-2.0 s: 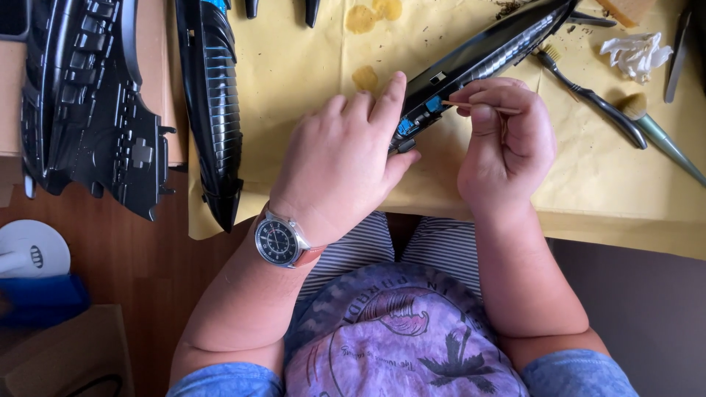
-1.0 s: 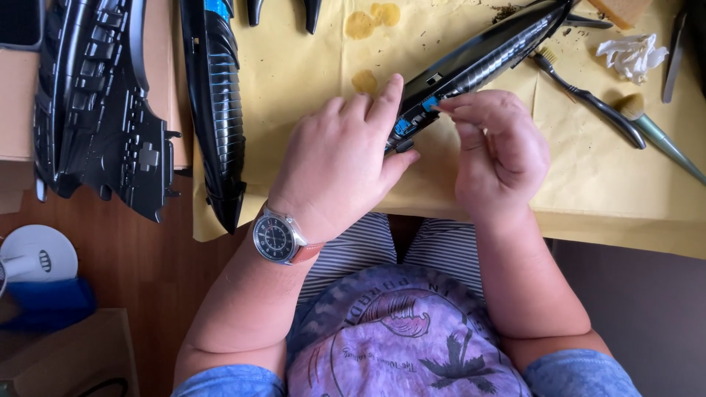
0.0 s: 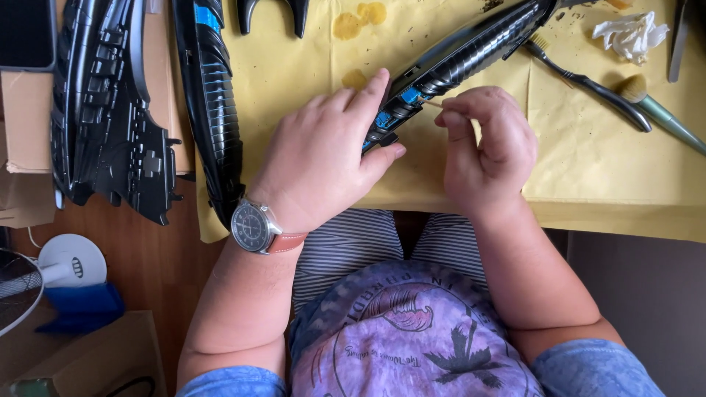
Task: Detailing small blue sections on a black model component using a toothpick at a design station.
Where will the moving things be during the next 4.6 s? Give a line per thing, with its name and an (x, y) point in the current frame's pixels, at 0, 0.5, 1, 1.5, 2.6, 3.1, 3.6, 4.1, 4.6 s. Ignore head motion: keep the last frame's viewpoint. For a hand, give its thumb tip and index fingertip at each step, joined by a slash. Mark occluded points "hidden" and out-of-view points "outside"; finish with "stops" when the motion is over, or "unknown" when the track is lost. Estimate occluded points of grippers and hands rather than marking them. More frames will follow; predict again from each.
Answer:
long black model component with blue sections: (434, 75) (434, 78) (435, 74) (435, 77) (437, 79) (438, 84) (431, 92) (432, 79) (450, 117)
wooden toothpick: (452, 110) (457, 102) (460, 100) (458, 109) (438, 120) (441, 128) (504, 125) (617, 50) (681, 101)
left hand: (401, 151)/(382, 73) (400, 152)/(382, 73) (401, 152)/(383, 73) (402, 153)/(383, 75) (400, 156)/(385, 75) (401, 155)/(385, 76) (390, 161)/(369, 94) (367, 160)/(361, 81) (392, 163)/(410, 102)
right hand: (455, 104)/(449, 113) (458, 96)/(457, 110) (456, 98)/(452, 114) (456, 102)/(455, 119) (442, 117)/(445, 127) (454, 116)/(456, 134) (502, 114)/(516, 127) (615, 42)/(625, 45) (689, 94)/(681, 99)

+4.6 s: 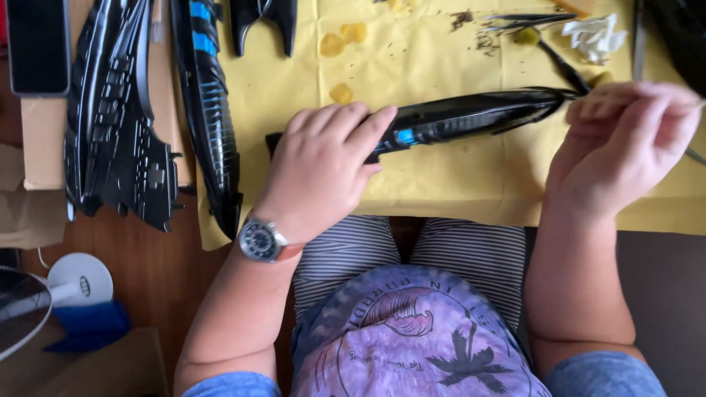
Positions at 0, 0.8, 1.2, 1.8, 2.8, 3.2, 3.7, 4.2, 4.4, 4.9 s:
long black model component with blue sections: (430, 122) (421, 124) (419, 123) (418, 122) stops
wooden toothpick: (640, 99) (426, 154) (435, 158) (435, 155) (440, 150) (435, 142) (448, 144) (447, 144) (451, 144) (445, 144)
left hand: (380, 168)/(392, 110) (393, 158)/(391, 103) stops
right hand: (646, 92)/(640, 97) (426, 150)/(422, 150) (436, 151)/(428, 153) (435, 150)/(427, 151) (445, 148)/(437, 152) (437, 144)/(429, 148) (444, 140)/(439, 140) (442, 139)/(439, 138) (443, 137)/(441, 139) (436, 137)/(438, 141)

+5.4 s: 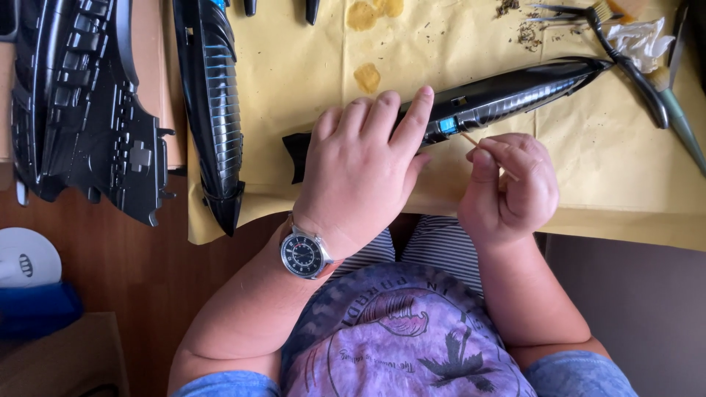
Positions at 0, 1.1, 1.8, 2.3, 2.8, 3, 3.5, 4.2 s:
long black model component with blue sections: (455, 112) (458, 110) (458, 110) (457, 109) (473, 122) stops
wooden toothpick: (488, 154) (473, 151) (475, 142) (522, 148) (495, 163) (495, 162) (498, 162) (503, 165)
left hand: (427, 149)/(427, 90) (426, 150)/(429, 88) (425, 151)/(428, 89) (427, 157)/(418, 87) (439, 182)/(429, 104) stops
right hand: (483, 148)/(486, 150) (470, 147)/(470, 144) (468, 141)/(472, 140) (516, 147)/(515, 140) (514, 166)/(496, 161) (513, 167)/(497, 162) (510, 161)/(494, 158) (509, 161)/(492, 159)

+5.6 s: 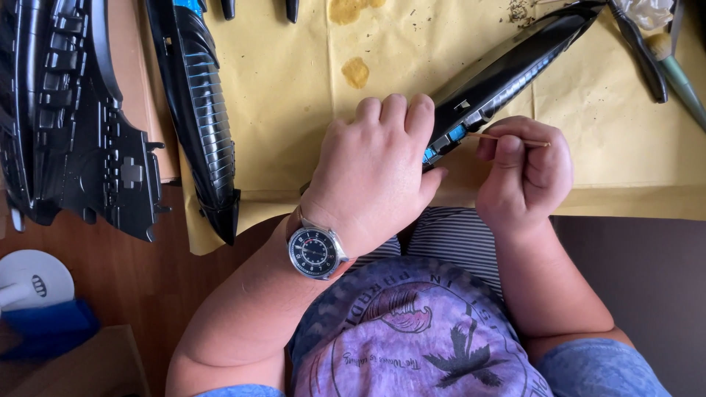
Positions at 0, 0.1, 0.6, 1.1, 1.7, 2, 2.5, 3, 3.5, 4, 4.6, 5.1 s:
long black model component with blue sections: (462, 115) (464, 114) (462, 114) (462, 113) (464, 113) (464, 113) (512, 90) (482, 109) (474, 127) (489, 129) (488, 135) (485, 136)
wooden toothpick: (510, 139) (509, 138) (506, 143) (501, 146) (496, 153) (535, 135) (551, 138) (544, 127) (535, 152) (540, 152) (536, 162) (538, 161)
left hand: (441, 172)/(413, 120) (440, 172)/(414, 120) (438, 172)/(414, 121) (438, 173)/(413, 119) (437, 172)/(414, 115) (442, 173)/(416, 105) (478, 185)/(464, 129) (474, 166)/(462, 132) (475, 165)/(459, 143) (498, 163)/(472, 134) (504, 171)/(470, 137) (503, 174)/(467, 138)
right hand: (513, 131)/(498, 135) (512, 130)/(499, 139) (511, 136)/(498, 139) (505, 144)/(490, 142) (504, 140)/(486, 147) (537, 133)/(523, 132) (548, 140)/(549, 136) (542, 130)/(539, 124) (524, 148)/(523, 144) (530, 145)/(524, 143) (535, 151)/(519, 155) (539, 146)/(522, 153)

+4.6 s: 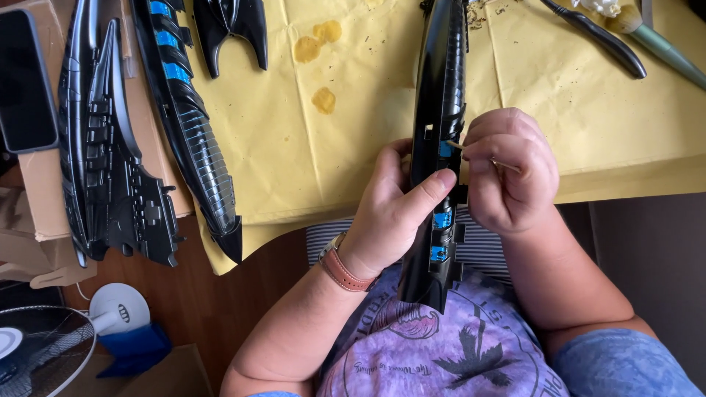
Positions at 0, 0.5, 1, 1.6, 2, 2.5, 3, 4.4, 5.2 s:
wooden toothpick: (483, 158) (486, 156) (480, 160) (497, 160) (522, 149) (496, 151) (493, 153) (492, 141) (486, 144)
left hand: (453, 170)/(431, 141) (455, 173)/(430, 143) (452, 171)/(429, 143) (453, 174)/(428, 144) (444, 175)/(432, 150) (443, 175)/(433, 151) (444, 175)/(432, 150) (439, 171)/(430, 150) (427, 168)/(423, 152)
right hand: (480, 147)/(467, 153) (484, 142)/(470, 151) (481, 145)/(467, 153) (498, 146)/(483, 157) (516, 136)/(508, 143) (503, 140)/(488, 149) (499, 139)/(485, 149) (492, 134)/(479, 141) (488, 133)/(474, 139)

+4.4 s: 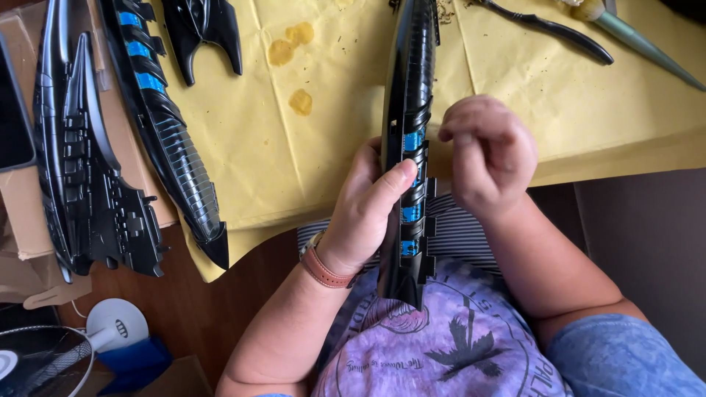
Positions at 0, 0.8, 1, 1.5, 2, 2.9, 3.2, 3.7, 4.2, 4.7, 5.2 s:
wooden toothpick: (463, 132) (456, 135) (459, 132) (455, 146) (456, 138) (462, 125) (455, 142) (461, 134) stops
left hand: (414, 164)/(406, 145) (403, 163)/(400, 148) stops

